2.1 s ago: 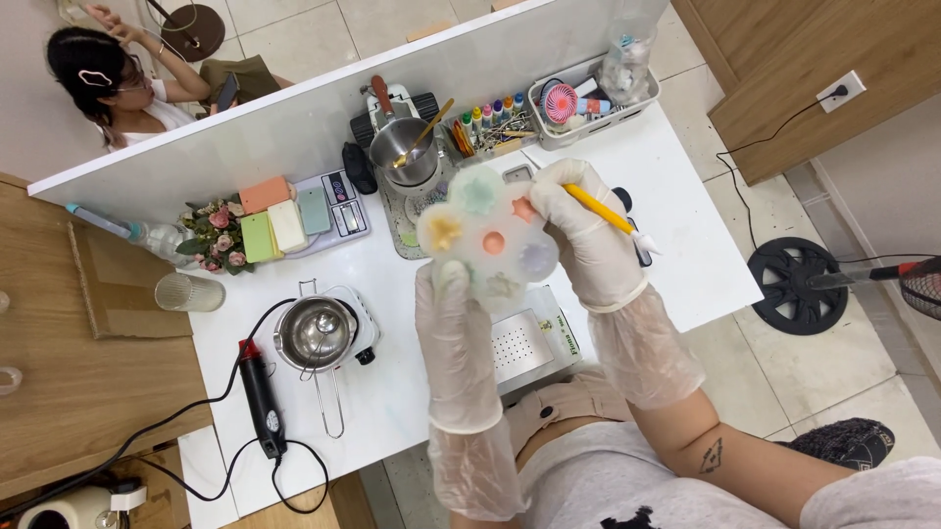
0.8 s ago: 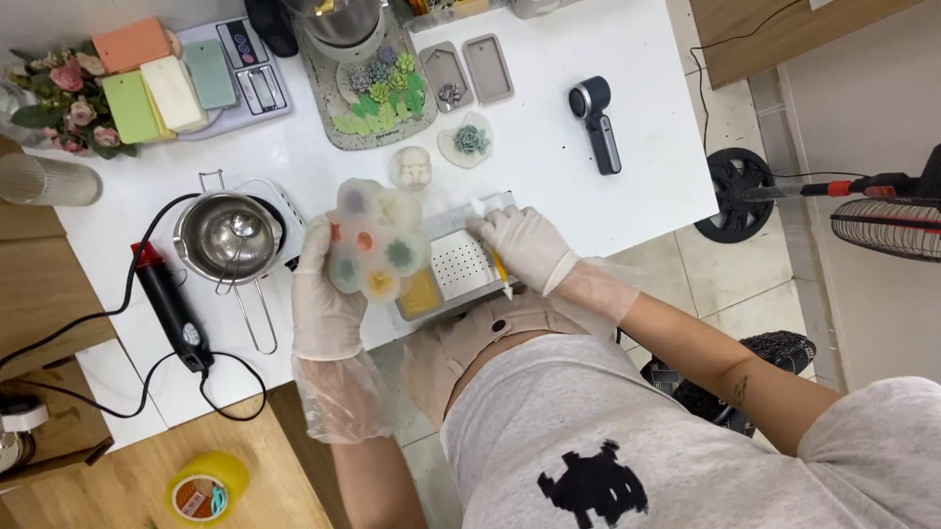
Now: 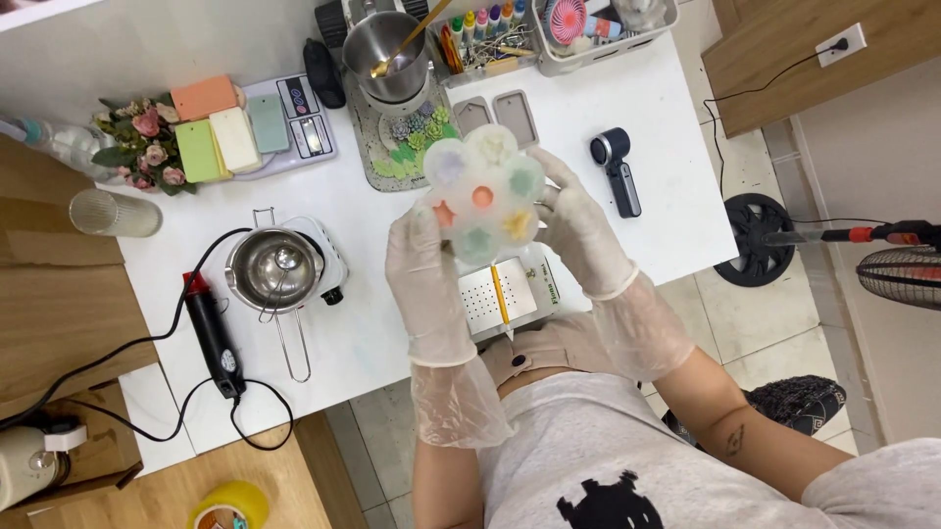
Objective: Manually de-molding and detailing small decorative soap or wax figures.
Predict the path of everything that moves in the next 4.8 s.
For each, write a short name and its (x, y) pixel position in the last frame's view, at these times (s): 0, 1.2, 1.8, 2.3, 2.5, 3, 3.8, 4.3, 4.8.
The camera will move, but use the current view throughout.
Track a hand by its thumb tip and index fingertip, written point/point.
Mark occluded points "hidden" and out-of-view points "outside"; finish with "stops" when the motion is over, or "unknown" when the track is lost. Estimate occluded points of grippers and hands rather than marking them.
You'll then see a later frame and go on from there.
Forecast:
translucent flower-shaped silicone mold: (482, 195) (509, 166) (503, 169) (506, 169) (509, 167) (513, 166) (536, 171) (565, 156) (564, 195)
coral wax rosette: (443, 213) (489, 197) (486, 201) (492, 202) (494, 203) (504, 204) (488, 210) (462, 233) (418, 250)
small green wax succulent: (476, 238) (521, 217) (522, 219) (531, 219) (534, 218) (542, 218) (552, 209) (558, 204) hidden
left hand: (421, 214)/(436, 207) (471, 185)/(476, 183) (460, 191)/(474, 189) (462, 199)/(481, 199) (464, 204)/(480, 200) (493, 214)/(498, 190) (440, 205)/(481, 196) (429, 206)/(468, 175) (363, 230)/(431, 195)
right hand: (557, 194)/(531, 155) (514, 174)/(505, 161) (511, 174)/(492, 163) (517, 173)/(496, 166) (521, 173)/(498, 165) (527, 176)/(511, 173) (519, 192)/(559, 140) (552, 167)/(556, 141) (559, 193)/(565, 190)

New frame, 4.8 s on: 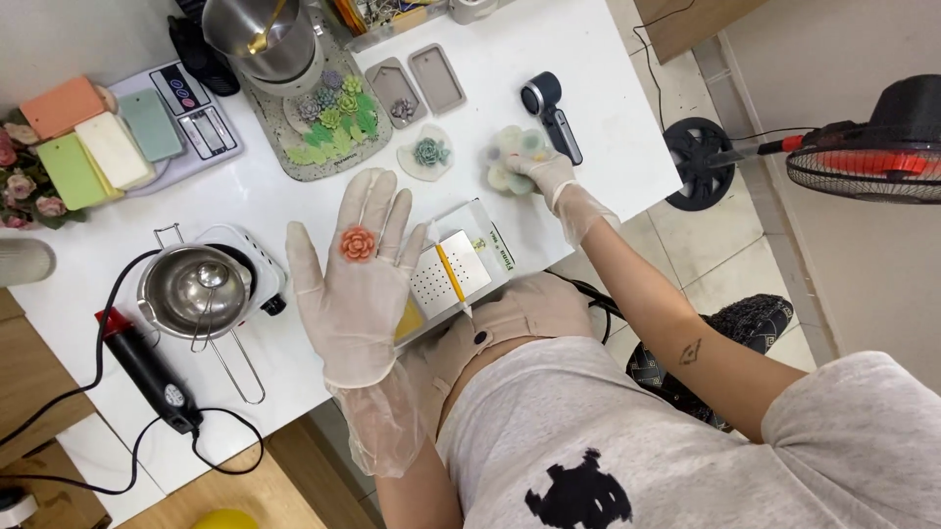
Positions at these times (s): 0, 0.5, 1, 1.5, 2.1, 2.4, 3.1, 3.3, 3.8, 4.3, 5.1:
translucent flower-shaped silicone mold: (516, 159) (520, 194) (520, 194) (520, 194) (520, 194) (520, 194) (520, 194) (520, 194) (522, 188) (508, 183) (468, 173)
coral wax rosette: (357, 244) (367, 236) (386, 249) (334, 182) (296, 158) (300, 159) stops
left hand: (288, 231)/(365, 180) (291, 232)/(370, 181) (326, 241)/(398, 205) (275, 322)/(334, 269) (254, 381)/(302, 327) (251, 373)/(303, 320) (239, 384)/(294, 320) (253, 359)/(312, 292) (337, 327)/(397, 282) (344, 323)/(403, 280) (399, 210)/(408, 177)
right hand: (509, 159)/(516, 153) (506, 151)/(522, 119) (392, 285)/(362, 230) (339, 205)/(320, 177) (294, 158)/(276, 147) (299, 149)/(287, 146) (420, 139)/(410, 123) (525, 187)/(550, 154) (546, 166)/(540, 184) (527, 161)/(523, 170) (520, 124)/(484, 102)

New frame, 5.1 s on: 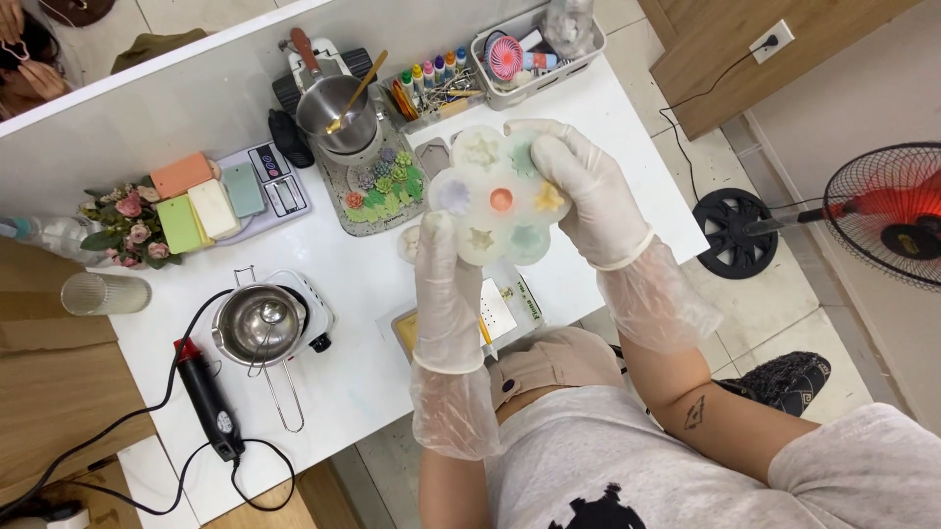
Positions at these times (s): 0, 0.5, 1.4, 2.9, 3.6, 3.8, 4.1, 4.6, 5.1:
translucent flower-shaped silicone mold: (500, 198) (492, 242) (507, 260) (505, 264) (511, 218) (543, 188) (548, 218) (553, 210) (551, 207)
small green wax succulent: (523, 153) (457, 208) (466, 254) (481, 259) (448, 273) (437, 280) (430, 279) (430, 282) (444, 278)
left hand: (439, 224)/(447, 203) (436, 220)/(445, 220) (430, 229)/(457, 223) (444, 241)/(467, 224) (401, 250)/(440, 208) (373, 261)/(421, 210) (362, 267)/(414, 214) (359, 266)/(416, 219) (360, 269)/(431, 208)
right hand: (544, 149)/(514, 135) (538, 153)/(492, 151) (494, 236)/(483, 205) (503, 242)/(487, 212) (515, 200)/(545, 158) (553, 158)/(555, 142) (559, 198)/(557, 200) (569, 187)/(562, 170) (566, 184)/(559, 179)

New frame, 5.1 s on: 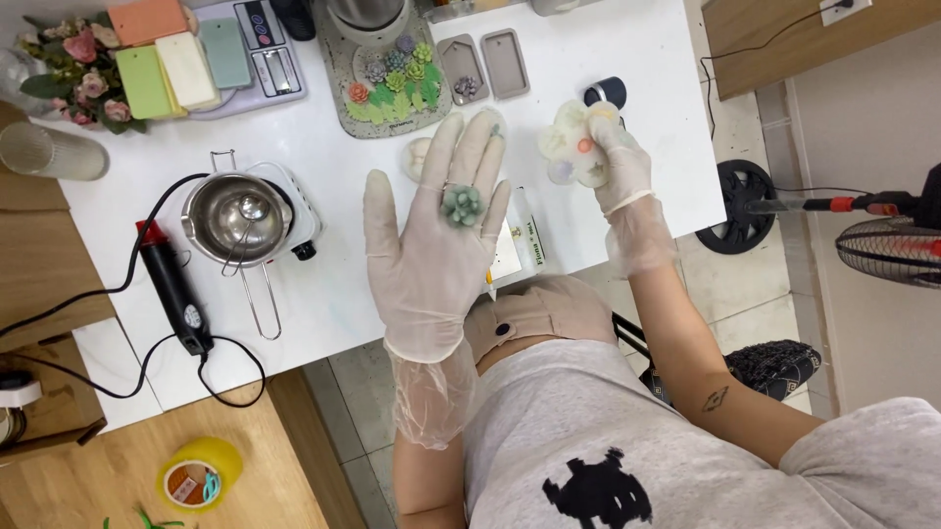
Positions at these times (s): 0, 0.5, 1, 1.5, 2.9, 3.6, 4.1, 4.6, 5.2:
translucent flower-shaped silicone mold: (581, 144) (563, 184) (562, 175) stops
left hand: (369, 177)/(457, 118) (364, 182)/(445, 127) (361, 192)/(428, 131) (368, 192)/(443, 133) (380, 180)/(464, 127) (394, 172)/(475, 132) (399, 167)/(484, 129) (432, 173)/(478, 126) (450, 175)/(474, 122)
right hand: (596, 122)/(588, 115) (581, 159)/(624, 139) (457, 229)/(461, 172) (459, 225)/(462, 178) (469, 220)/(467, 196) (487, 203)/(484, 182) (473, 205)/(473, 188) (494, 194)/(486, 175) (502, 204)/(504, 143)

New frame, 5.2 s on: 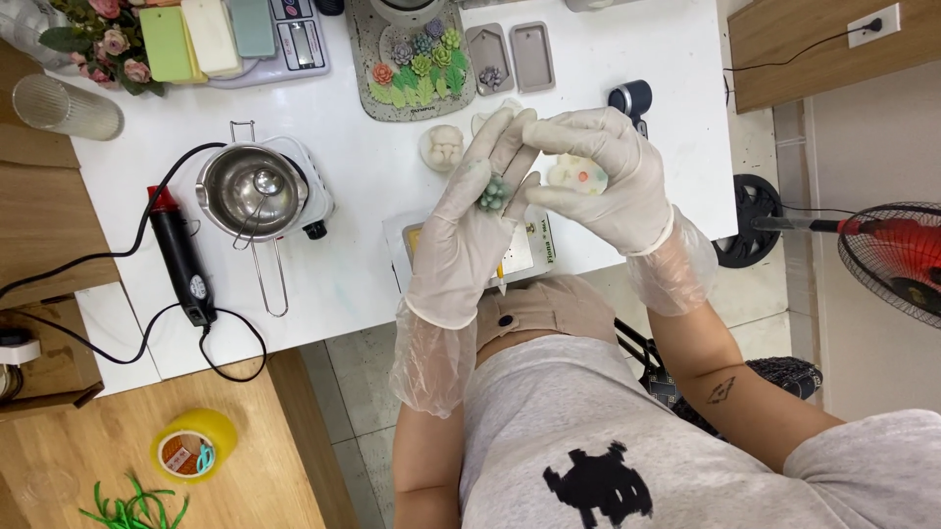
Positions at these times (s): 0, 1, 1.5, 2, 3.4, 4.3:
small green wax succulent: (491, 194) (557, 138) (528, 70) stops
left hand: (478, 163)/(505, 110) (448, 160)/(496, 153) (370, 227)/(423, 201) (372, 214)/(423, 189) (317, 255)/(372, 218) (379, 210)/(430, 189)
right hand: (526, 197)/(536, 135) (534, 170)/(540, 94) (511, 91)/(523, 48) (544, 111)/(561, 57) (488, 93)/(497, 55) (583, 149)/(578, 170)

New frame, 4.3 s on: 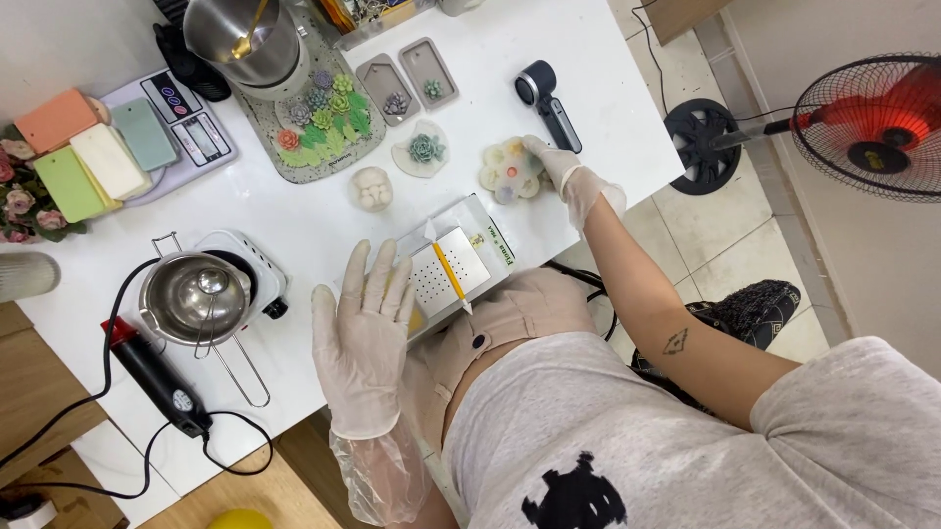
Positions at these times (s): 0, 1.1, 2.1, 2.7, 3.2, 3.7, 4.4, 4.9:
translucent flower-shaped silicone mold: (512, 170) (460, 220) (397, 202) (403, 198) (400, 195) (401, 199) (364, 193) (383, 198)
left hand: (316, 289)/(366, 245) (420, 212)/(416, 183) (405, 204)/(394, 181) (414, 203)/(386, 173) (406, 201)/(382, 176) (411, 202)/(392, 181) (376, 205)/(350, 178) (383, 203)/(365, 173)
right hand: (525, 138)/(529, 158) (443, 134)/(432, 145) (431, 156)/(421, 172) (442, 147)/(430, 161) (443, 149)/(424, 152) (436, 152)/(428, 170) (429, 165)/(406, 139) (425, 162)/(409, 138)

